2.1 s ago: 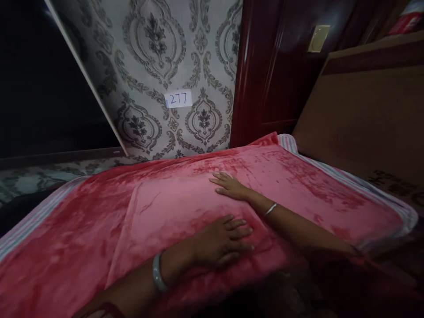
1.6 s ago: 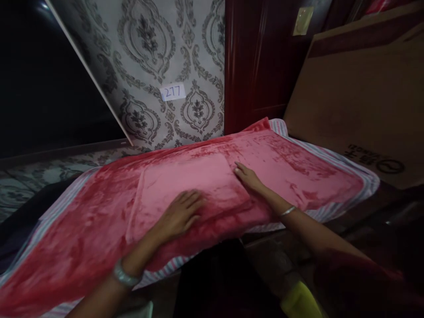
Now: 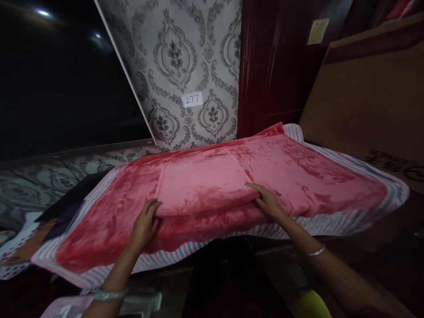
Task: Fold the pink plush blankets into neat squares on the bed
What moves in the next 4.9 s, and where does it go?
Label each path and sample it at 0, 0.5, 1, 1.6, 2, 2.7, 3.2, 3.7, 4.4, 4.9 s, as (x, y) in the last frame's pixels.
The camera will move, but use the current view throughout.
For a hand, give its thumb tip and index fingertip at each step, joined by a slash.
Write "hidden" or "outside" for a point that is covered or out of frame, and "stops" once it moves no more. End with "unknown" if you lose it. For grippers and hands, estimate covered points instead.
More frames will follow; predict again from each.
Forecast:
folded pink plush blanket: (202, 184) (196, 160) (204, 192) (204, 188) stops
right hand: (253, 196)/(244, 186) (264, 119)/(257, 122) (229, 152)/(229, 149) (215, 170)/(215, 164) (216, 168)/(215, 163) (200, 188)/(192, 182) (202, 168)/(200, 165) (189, 179)/(182, 173) (173, 177)/(170, 172) (185, 179)/(181, 170)

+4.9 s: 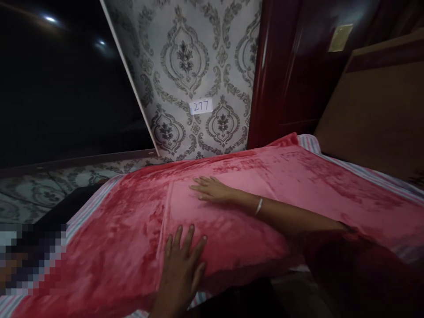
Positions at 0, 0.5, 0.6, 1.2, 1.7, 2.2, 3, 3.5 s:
left hand: (195, 261)/(204, 239) (281, 259)/(290, 233) (277, 257)/(290, 236) (282, 265)/(290, 240) (244, 198)/(247, 192) (224, 181)/(224, 176) (224, 195)/(229, 189) (199, 192)/(200, 183)
right hand: (196, 200)/(189, 188) (239, 199)/(228, 188) (237, 195)/(229, 184) (241, 173)/(239, 166) (235, 245)/(218, 225) (237, 241)/(220, 223) (224, 256)/(205, 235) (202, 270)/(181, 249)

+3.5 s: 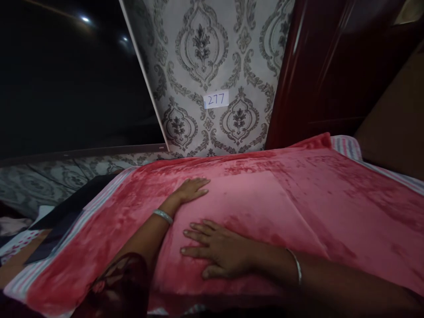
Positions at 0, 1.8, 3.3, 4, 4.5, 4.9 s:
left hand: (207, 191)/(209, 182) (289, 273)/(301, 250) (174, 272)/(171, 261) (161, 277)/(165, 263) (161, 265)/(162, 250) (166, 257)/(159, 242)

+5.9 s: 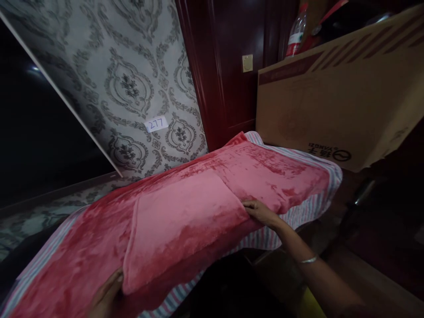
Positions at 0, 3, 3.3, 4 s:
right hand: (241, 210)/(237, 214) (240, 204)/(235, 206) (241, 207)/(232, 202) (243, 198)/(238, 192)

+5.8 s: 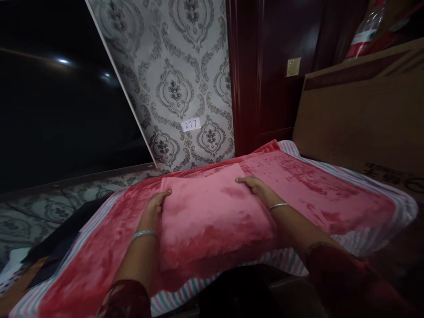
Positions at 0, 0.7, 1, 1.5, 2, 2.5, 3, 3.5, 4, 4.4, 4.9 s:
left hand: (175, 190)/(172, 192) (161, 241)/(163, 231) (159, 230)/(159, 234) (162, 242)/(159, 245) (190, 196)/(185, 188) (190, 200)/(183, 193) (190, 198)/(183, 193) (189, 189)/(184, 188) (186, 191)/(182, 188) (190, 208)/(185, 199) (190, 206)/(185, 198)
right hand: (236, 181)/(236, 182) (255, 203)/(254, 206) (264, 204)/(257, 203) (261, 223)/(257, 218) (219, 190)/(219, 179) (217, 189)/(217, 183) (220, 186)/(223, 180) (221, 184)/(223, 180) (221, 184)/(223, 180) (222, 183)/(223, 179) (224, 209)/(223, 197)

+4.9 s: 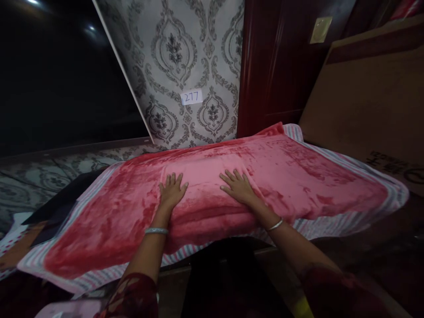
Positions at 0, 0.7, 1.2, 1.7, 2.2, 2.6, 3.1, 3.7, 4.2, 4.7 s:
left hand: (186, 183)/(181, 175) (203, 199)/(200, 185) (204, 199)/(200, 185) (195, 202)/(191, 190) (174, 213)/(169, 201) (165, 223)/(168, 203) (157, 220)/(165, 204) (153, 226)/(158, 208) (209, 201)/(205, 186) (209, 202)/(204, 187)
right hand: (220, 187)/(220, 176) (222, 186)/(221, 175) (217, 199)/(216, 186) (225, 199)/(222, 188) (245, 206)/(242, 189) (255, 209)/(246, 187) (258, 205)/(243, 189) (257, 212)/(248, 195) (215, 202)/(213, 188) (222, 196)/(221, 182)

